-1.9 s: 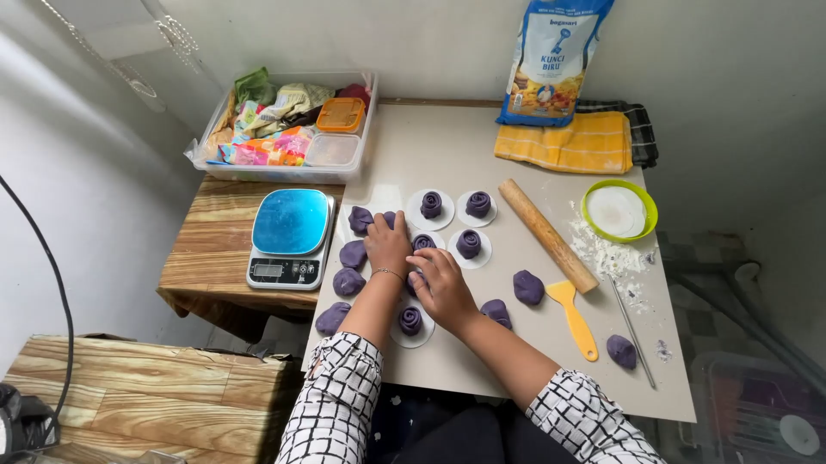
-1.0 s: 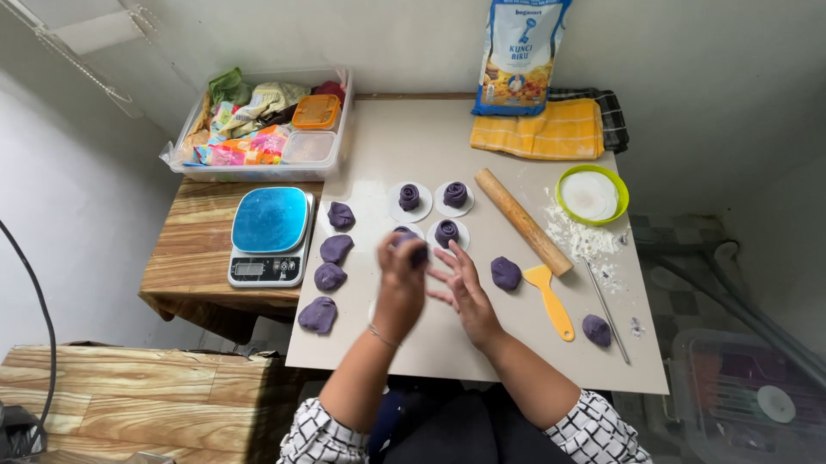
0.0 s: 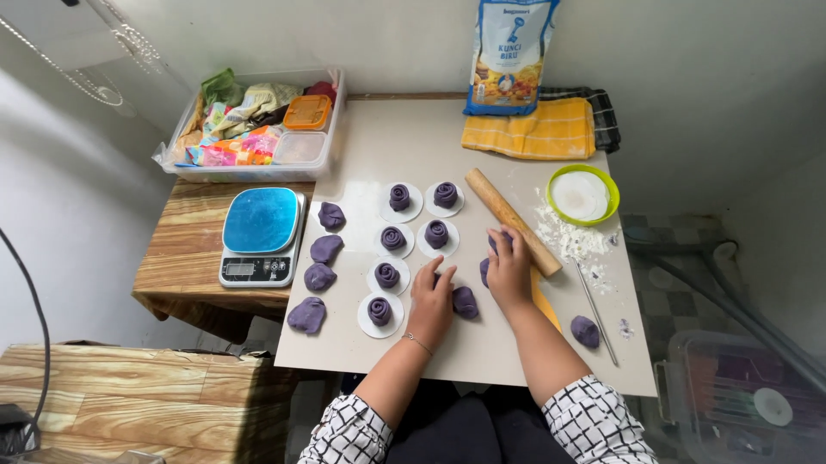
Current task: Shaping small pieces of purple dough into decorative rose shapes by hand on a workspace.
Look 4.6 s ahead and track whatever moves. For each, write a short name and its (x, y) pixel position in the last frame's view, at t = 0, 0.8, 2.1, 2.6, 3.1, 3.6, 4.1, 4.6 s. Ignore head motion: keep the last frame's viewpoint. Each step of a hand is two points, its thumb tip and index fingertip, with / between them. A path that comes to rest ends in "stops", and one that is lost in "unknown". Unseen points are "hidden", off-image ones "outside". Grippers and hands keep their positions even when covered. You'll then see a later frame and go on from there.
purple dough rose on paper: (387, 275) (387, 275) (359, 266) (350, 249) (361, 262) (365, 269) stops
purple dough rose on paper: (379, 311) (379, 311) (356, 309) (351, 289) (356, 303) (359, 310) stops
left hand: (449, 285)/(453, 268) (401, 355)/(392, 334) (400, 349)/(374, 321) (396, 324)/(371, 300) (394, 340)/(373, 315) (394, 348)/(376, 324) stops
right hand: (492, 247)/(491, 229) (435, 288)/(433, 271) (362, 304)/(359, 283) (342, 279)/(345, 265) (363, 298)/(362, 286) (406, 232)/(406, 230) (388, 230)/(392, 226) (379, 220)/(380, 220)

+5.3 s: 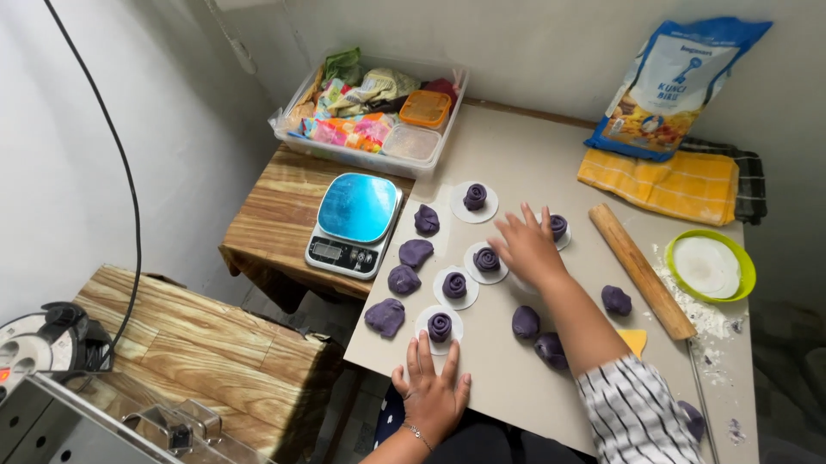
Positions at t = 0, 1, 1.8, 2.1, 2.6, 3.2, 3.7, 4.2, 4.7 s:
purple dough rose on paper: (487, 260) (473, 247) (458, 232) stops
purple dough rose on paper: (454, 285) (454, 285) (454, 285) (454, 285) (445, 271) (441, 265) stops
purple dough rose on paper: (439, 326) (439, 326) (439, 326) (439, 326) (439, 323) (435, 315) (434, 306) stops
left hand: (467, 375)/(456, 342) (467, 374)/(456, 343) (467, 374)/(457, 341) (467, 373)/(456, 341) (469, 371)/(458, 336) (475, 358)/(454, 323) (476, 351)/(452, 316) stops
right hand: (490, 241)/(495, 226) (465, 279)/(462, 263) (463, 295)/(471, 271) (457, 322)/(455, 305) (445, 307)/(438, 286) stops

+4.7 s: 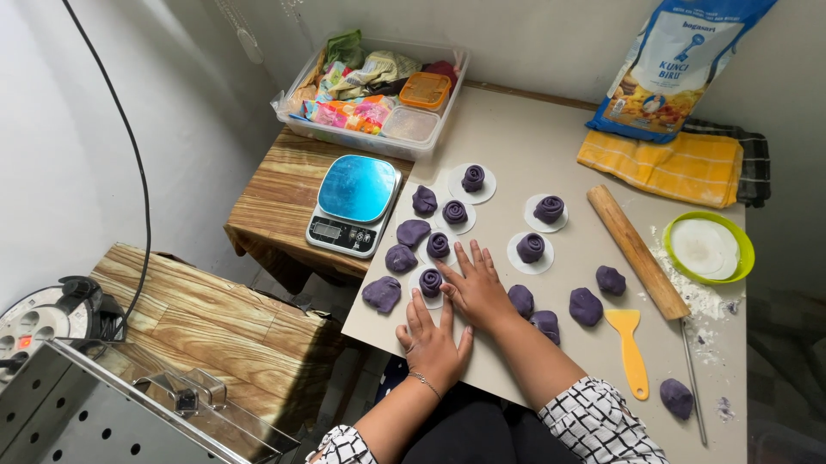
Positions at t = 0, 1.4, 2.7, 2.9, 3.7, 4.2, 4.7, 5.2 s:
purple dough rose on paper: (549, 209) (547, 207) (519, 191) stops
purple dough rose on paper: (530, 247) (530, 247) (530, 247) (525, 246) (506, 231) (497, 226) stops
left hand: (469, 328)/(448, 293) (520, 296)/(516, 277) (522, 294)/(520, 272) (519, 290)/(514, 271) (514, 282)/(504, 259) (516, 280)/(498, 253) (515, 279)/(498, 253) (538, 322)/(540, 289)
right hand: (441, 286)/(434, 261) (538, 223)/(558, 195) (550, 270)/(554, 250) (547, 280)/(548, 257) (532, 259)/(528, 237) (522, 252)/(518, 231) (526, 253)/(529, 232) (538, 335)/(546, 308)

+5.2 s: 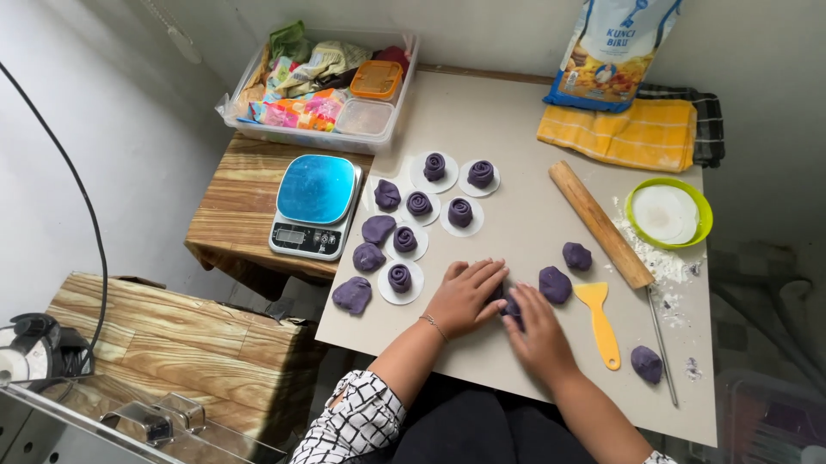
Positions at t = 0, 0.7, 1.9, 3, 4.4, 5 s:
purple dough lump: (512, 309) (509, 312) (517, 236) stops
purple dough lump: (496, 294) (473, 270) hidden (481, 250) stops
purple dough lump: (555, 285) (555, 285) (555, 283) (532, 321) (542, 323) (535, 313)
yellow plastic scraper: (599, 321) (599, 321) (599, 321) (575, 296) (566, 287) (566, 287)
left hand: (506, 305)/(506, 271) (483, 282)/(473, 251) (495, 265)/(510, 245) (525, 327)/(518, 296) (511, 318)/(517, 315) (528, 328)/(536, 299)
right hand: (506, 318)/(512, 290) (504, 321)/(501, 297) (542, 300)/(554, 274) (560, 304)/(563, 288) (530, 312)/(538, 312) (536, 315)/(535, 302)

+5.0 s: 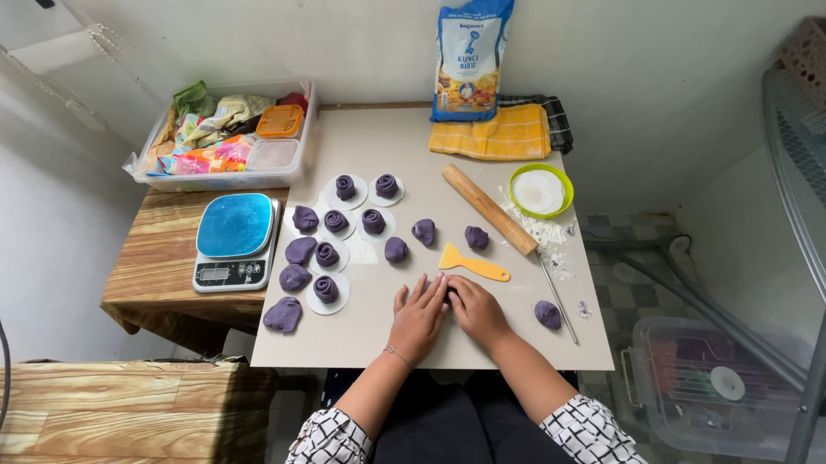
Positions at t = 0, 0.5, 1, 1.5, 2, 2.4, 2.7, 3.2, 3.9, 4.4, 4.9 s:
purple dough lump: (449, 294) (446, 295) (446, 295) (446, 295) (438, 296) (439, 296) (430, 302) (436, 304) (444, 308) (468, 298) (468, 289)
left hand: (445, 307)/(447, 280) (446, 301)/(441, 278) (428, 294)/(430, 278) (420, 298)/(426, 277) (421, 298)/(428, 281) (416, 299)/(424, 278) (414, 298)/(422, 278) (411, 300)/(419, 279) (441, 312)/(443, 280) (476, 313)/(471, 283) (470, 301)/(475, 290)
right hand: (447, 292)/(445, 282) (467, 281)/(470, 261) (521, 234)/(544, 225) (504, 259)/(516, 235) (435, 317)/(434, 288) (441, 308)/(444, 286) (438, 316)/(428, 308) (444, 305)/(446, 289) (448, 308)/(434, 302) (484, 282)/(479, 275) (489, 285)/(476, 273)

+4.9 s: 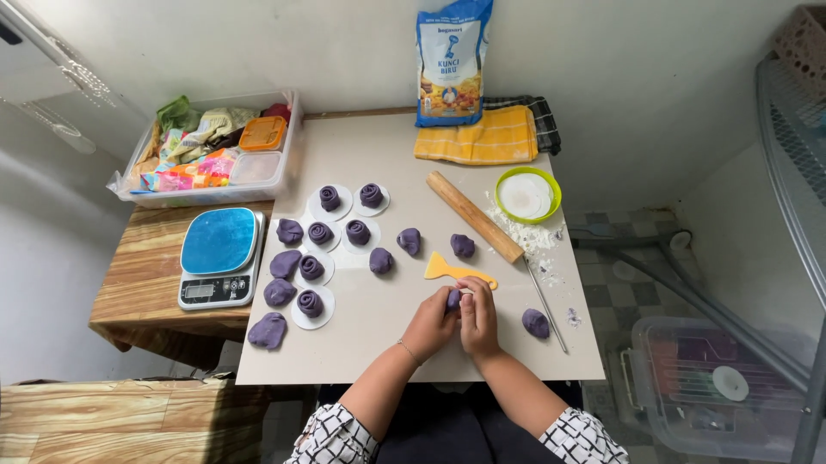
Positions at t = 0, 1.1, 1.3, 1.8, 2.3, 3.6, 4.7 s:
purple dough lump: (454, 299) (423, 304) (420, 302) hidden hidden (425, 311) (432, 313)
left hand: (455, 311)/(459, 300) (436, 302)/(435, 301) (433, 303)/(432, 303) (447, 297)/(439, 320) (430, 315)/(430, 282) (432, 311)/(422, 298) (422, 322)/(426, 299)
right hand: (470, 296)/(459, 284) (464, 296)/(448, 289) (462, 295)/(446, 293) (461, 299)/(447, 288) (440, 301)/(435, 288) (425, 321)/(428, 295) (417, 325)/(424, 292)

